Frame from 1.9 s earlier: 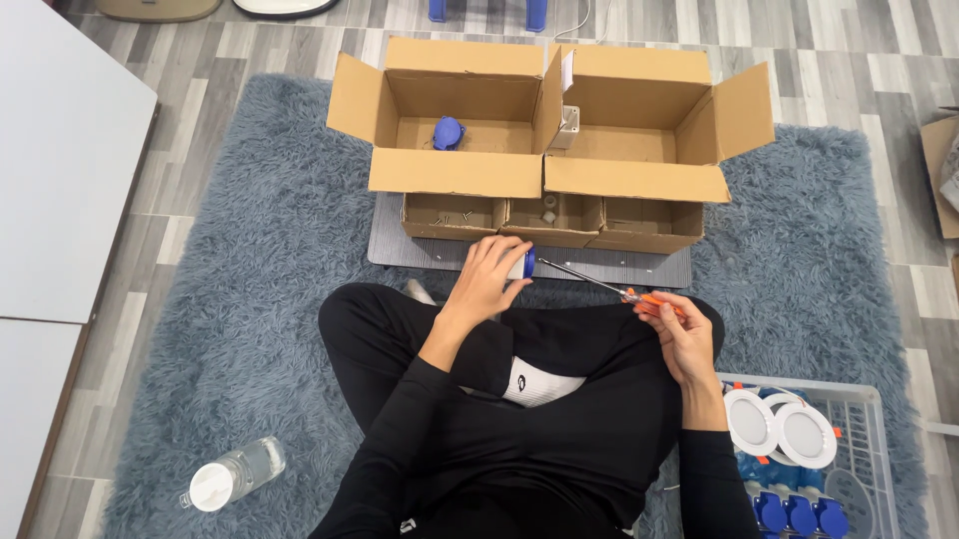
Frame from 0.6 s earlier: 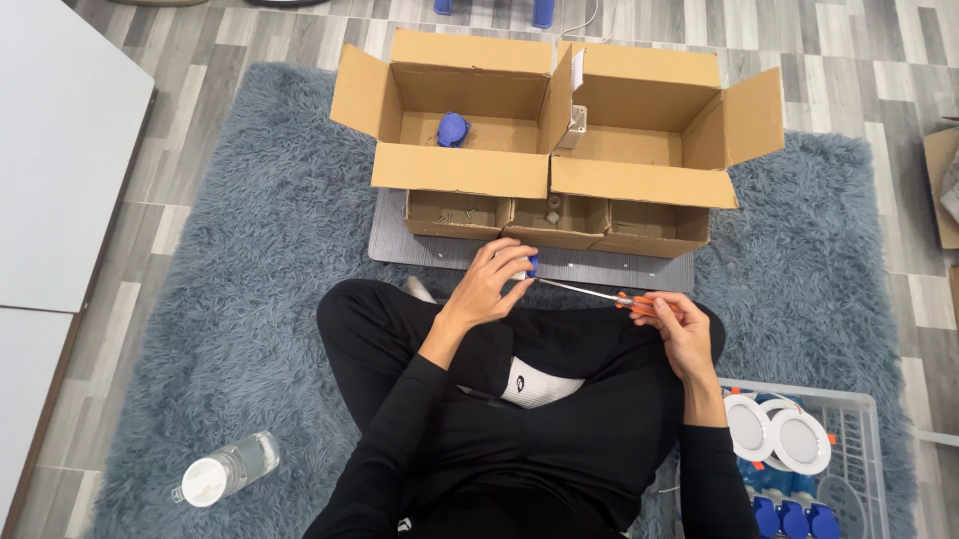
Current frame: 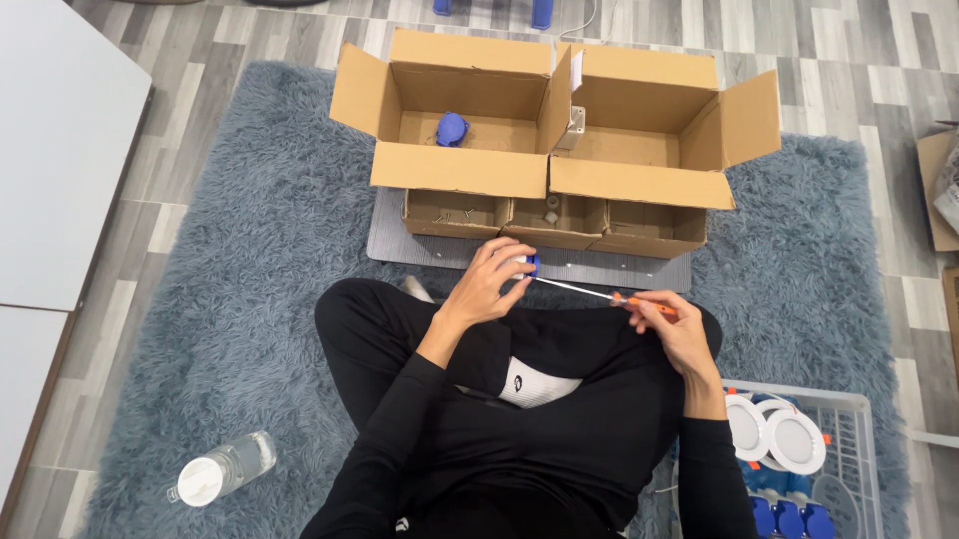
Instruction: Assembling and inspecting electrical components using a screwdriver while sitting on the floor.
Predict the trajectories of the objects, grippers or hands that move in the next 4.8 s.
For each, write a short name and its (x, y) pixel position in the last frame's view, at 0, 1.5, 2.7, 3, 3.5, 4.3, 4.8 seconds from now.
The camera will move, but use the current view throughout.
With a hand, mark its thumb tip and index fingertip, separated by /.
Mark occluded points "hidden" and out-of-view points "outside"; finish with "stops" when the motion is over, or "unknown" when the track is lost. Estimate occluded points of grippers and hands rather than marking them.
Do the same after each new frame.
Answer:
left hand: (530, 280)/(533, 270) (521, 284)/(531, 274) (532, 270)/(534, 267) (486, 232)/(489, 229) (533, 279)/(528, 245) (534, 292)/(541, 275) (545, 294)/(541, 281)
right hand: (641, 303)/(636, 292) (645, 299)/(632, 290) (671, 313)/(661, 307) (672, 314)/(662, 308) (675, 311)/(668, 304) (678, 316)/(671, 312) (668, 312)/(663, 307)

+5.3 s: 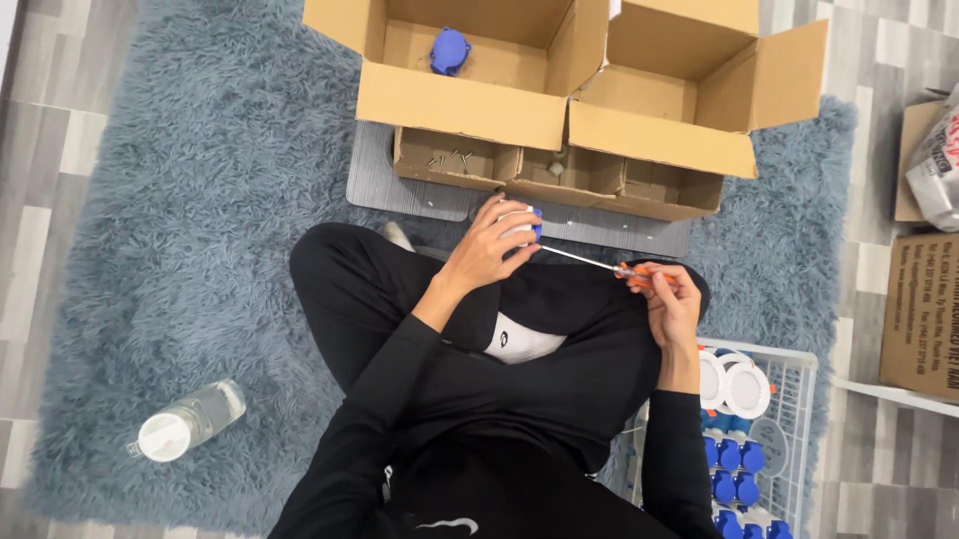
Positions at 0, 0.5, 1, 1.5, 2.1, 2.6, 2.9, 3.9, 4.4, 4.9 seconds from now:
orange-handled screwdriver: (608, 266) (608, 268) (612, 271) (608, 272) (599, 275) (602, 266) (626, 264) (638, 270) (628, 325) (518, 412)
right hand: (661, 273)/(653, 268) (651, 273)/(645, 266) (649, 277)/(645, 264) (641, 285)/(648, 270) (650, 286)/(650, 277) (634, 270)/(627, 269) (637, 272)/(629, 269) (647, 275)/(639, 273) (654, 319)/(644, 319) (521, 387)/(515, 382)

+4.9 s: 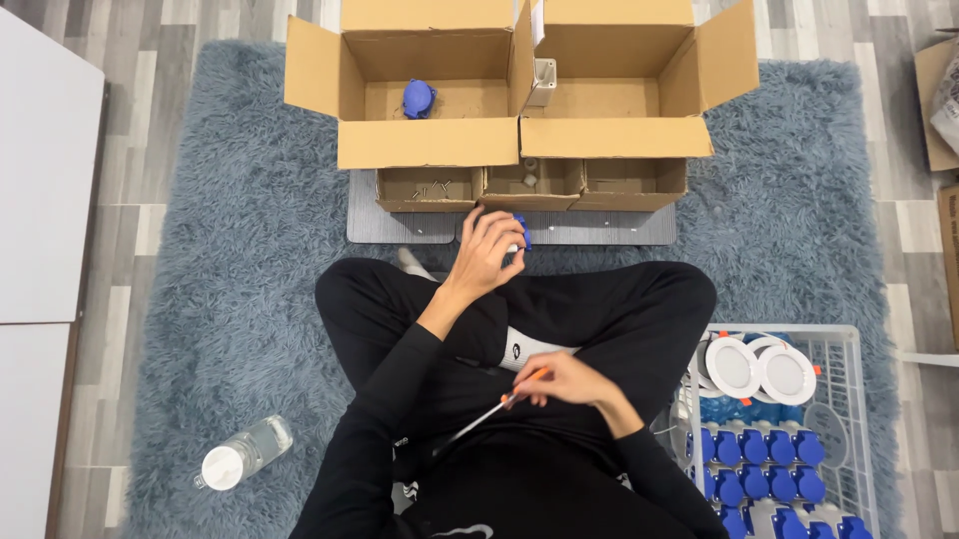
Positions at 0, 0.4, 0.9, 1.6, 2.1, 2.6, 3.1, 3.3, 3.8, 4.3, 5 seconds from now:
orange-handled screwdriver: (498, 407) (499, 414) (490, 407) (495, 376) stops
blue socket head with black terminal block: (523, 232) (523, 229) (520, 229) (521, 235) (514, 223) (520, 221) (514, 233) (508, 235) (494, 235) (519, 276) (467, 250)
white socket housing: (509, 241) hidden hidden hidden (494, 225) (504, 224) (488, 221) (487, 216) (503, 217) stops
left hand: (520, 247)/(520, 245) (522, 243)/(523, 243) (524, 241)/(521, 239) (518, 241)/(517, 234) (496, 217)/(495, 213) (511, 249)/(522, 220) (500, 252)/(520, 238) (499, 254)/(518, 233) (499, 252)/(506, 229) (533, 298)/(523, 267) (490, 268)/(459, 237)
right hand: (523, 390)/(519, 386) (517, 420)/(514, 410) (501, 430)/(496, 416) (452, 468)/(451, 476) (480, 411)/(466, 419) (517, 338)/(501, 343) (543, 290)/(536, 294) (551, 284)/(544, 288) (550, 281)/(544, 281) (538, 260)/(524, 248) (649, 183)/(638, 180)

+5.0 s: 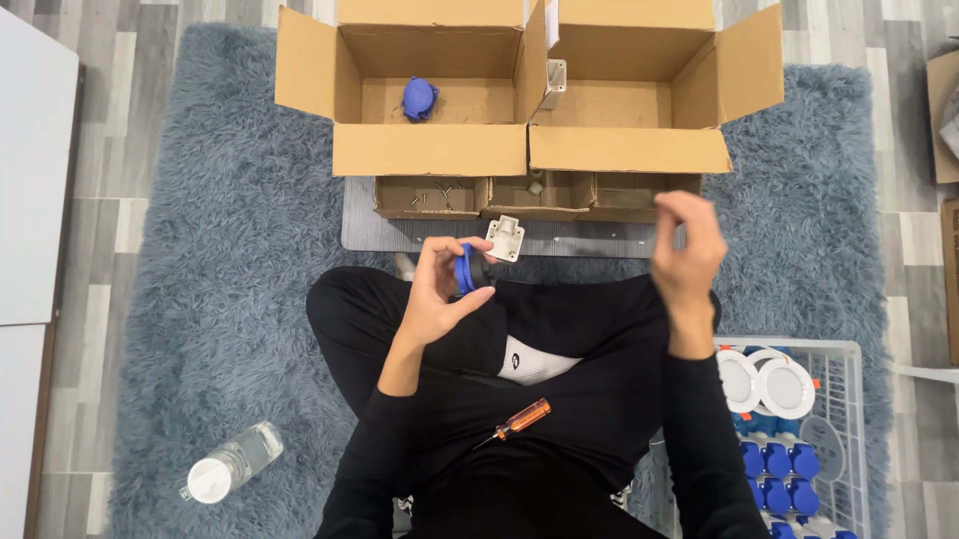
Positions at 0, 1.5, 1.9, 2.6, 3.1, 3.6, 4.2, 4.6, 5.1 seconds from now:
orange-handled screwdriver: (502, 430) (513, 430) (547, 349) (563, 318) (555, 315) (556, 315) (555, 316) (552, 317) (539, 325)
blue socket head with black terminal block: (469, 271) (448, 271) (439, 273) (456, 273) (444, 269) (449, 275) stops
left hand: (493, 290)/(460, 256) (425, 262)/(454, 249) (420, 250)/(442, 256) (467, 259)/(468, 262) (449, 252)/(454, 258) (476, 256)/(469, 265) (474, 254)/(466, 265) (475, 255)/(468, 271) (474, 254)/(468, 274)
right hand: (664, 204)/(653, 201) (529, 429)/(539, 416) (579, 370)/(559, 347) (581, 338)/(580, 315) (576, 333)/(575, 314) (574, 332)/(574, 313) (570, 330)/(571, 312) (563, 334)/(561, 314) (557, 341)/(544, 331)

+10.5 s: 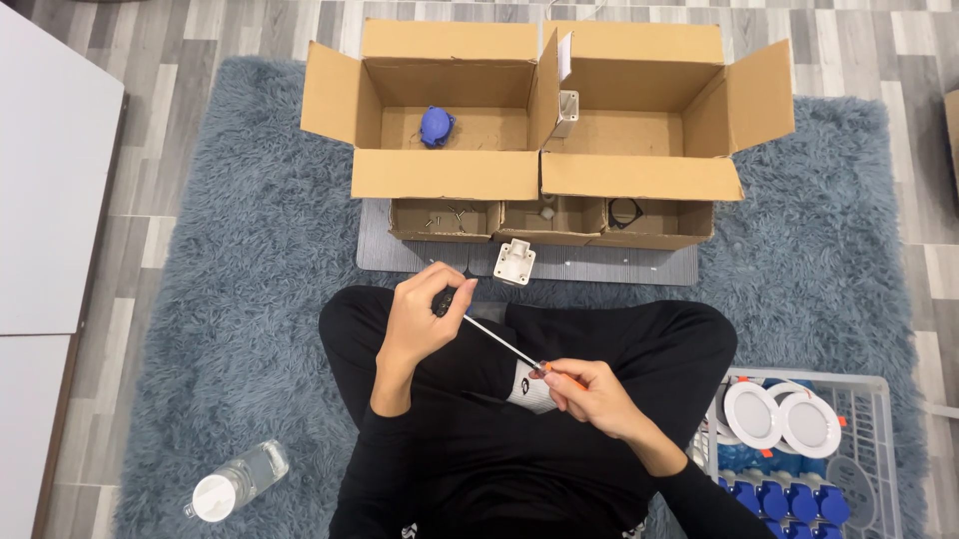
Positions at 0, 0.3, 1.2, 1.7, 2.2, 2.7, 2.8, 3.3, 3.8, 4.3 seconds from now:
orange-handled screwdriver: (529, 361) (530, 364) (525, 368) (527, 367) (526, 366) (525, 365) (525, 368) (531, 371) (508, 456) (507, 455)
blue socket head with black terminal block: (447, 302) (447, 300) (452, 302) (453, 301) (452, 301) (452, 300) (452, 301) (440, 298) (450, 296) (500, 323)
left hand: (470, 285)/(464, 293) (469, 281)/(462, 289) (473, 282)/(468, 295) (472, 281)/(465, 295) (472, 281)/(466, 295) (471, 281)/(464, 295) (471, 281)/(464, 295) (467, 281)/(458, 290) (477, 305)/(462, 273) (493, 304)/(516, 306)
right hand: (551, 375)/(531, 377) (553, 380)/(536, 377) (548, 380)/(525, 387) (547, 379)/(527, 385) (547, 380)/(531, 389) (545, 380)/(526, 384) (549, 375)/(527, 389) (562, 389)/(548, 391) (539, 464)/(528, 451) (525, 372)/(528, 338)

